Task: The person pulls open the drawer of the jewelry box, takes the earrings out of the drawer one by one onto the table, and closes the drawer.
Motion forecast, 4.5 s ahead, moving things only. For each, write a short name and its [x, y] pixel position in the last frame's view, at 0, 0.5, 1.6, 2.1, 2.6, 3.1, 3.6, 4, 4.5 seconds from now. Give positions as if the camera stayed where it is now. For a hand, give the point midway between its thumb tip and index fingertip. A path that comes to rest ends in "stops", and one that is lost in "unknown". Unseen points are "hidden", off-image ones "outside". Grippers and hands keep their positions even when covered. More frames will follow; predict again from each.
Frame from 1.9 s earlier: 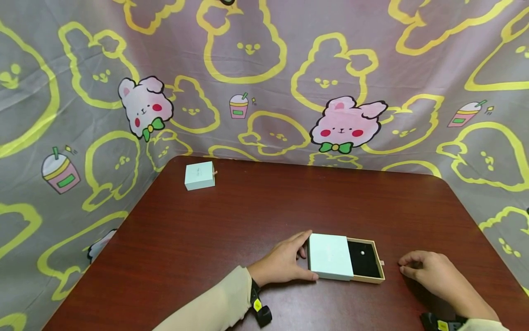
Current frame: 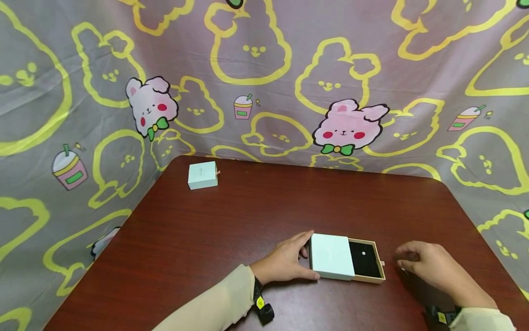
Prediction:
right hand: [398, 261] [390, 255] [374, 249] [366, 248] [361, 250] [356, 251] [350, 253] [351, 256] [357, 256]

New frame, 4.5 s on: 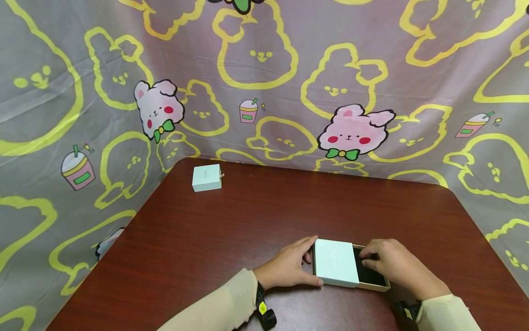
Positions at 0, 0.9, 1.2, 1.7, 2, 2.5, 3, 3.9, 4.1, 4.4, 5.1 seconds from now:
small pearl earring: [368, 257] [369, 257] [368, 257] [367, 256] [368, 256] [369, 255] [373, 255] [384, 256] [386, 256] [389, 256] [393, 257]
right hand: [362, 262] [367, 260] [366, 260] [365, 258] [366, 259] [368, 258] [371, 258] [382, 256] [384, 257] [387, 258] [392, 260]

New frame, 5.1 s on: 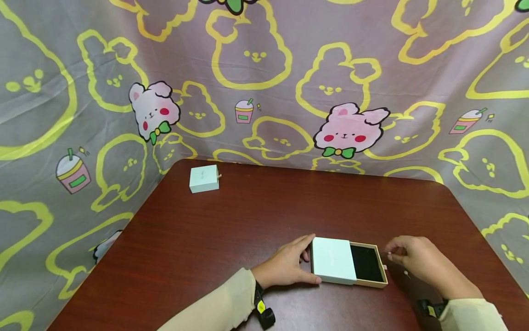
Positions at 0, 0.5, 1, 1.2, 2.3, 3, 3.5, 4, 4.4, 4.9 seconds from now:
small pearl earring: [389, 254] [393, 255] [396, 256] [397, 256] [399, 256] [400, 257] [400, 257] [400, 257] hidden hidden
right hand: [389, 257] [392, 258] [395, 259] [396, 259] [399, 260] [400, 260] [399, 260] [400, 260] [400, 259] [390, 260]

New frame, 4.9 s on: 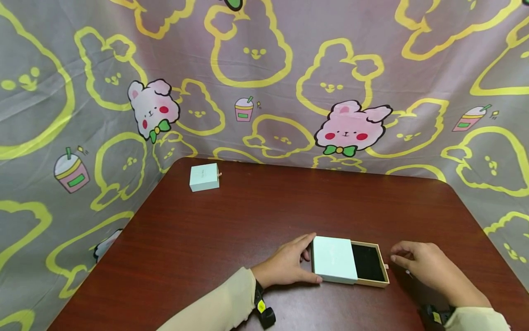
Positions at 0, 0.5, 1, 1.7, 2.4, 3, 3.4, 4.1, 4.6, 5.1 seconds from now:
right hand: [391, 259] [390, 259] [388, 258] [385, 260] [385, 265] [384, 265] [384, 266] [386, 267] stops

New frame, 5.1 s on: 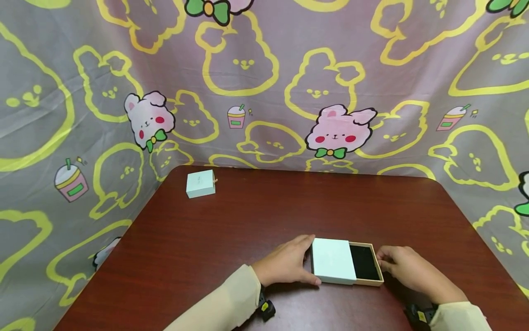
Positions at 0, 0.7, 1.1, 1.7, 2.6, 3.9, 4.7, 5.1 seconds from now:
mint jewelry box with sliding drawer: [334, 260] [340, 262] [342, 262] [344, 262] [349, 264] [356, 263] [359, 263] [361, 263]
left hand: [318, 257] [324, 259] [326, 259] [328, 260] [333, 261] [340, 262] [343, 262] [344, 262]

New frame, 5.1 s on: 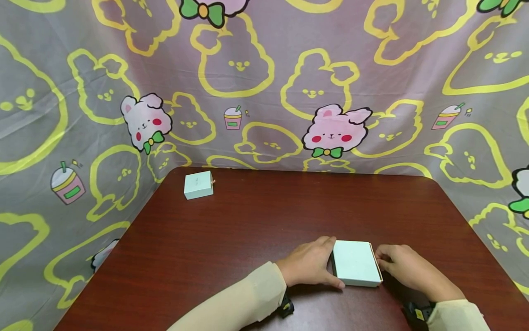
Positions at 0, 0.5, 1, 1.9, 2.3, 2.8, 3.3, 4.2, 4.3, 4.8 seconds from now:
left hand: [341, 260] [343, 261] [344, 261] [345, 261] [340, 261] [324, 258] [295, 249] [231, 228] [227, 226] [215, 217]
right hand: [377, 265] [377, 265] [378, 265] [378, 265] [378, 263] [377, 258] [366, 255] [332, 252] [329, 250] [308, 241]

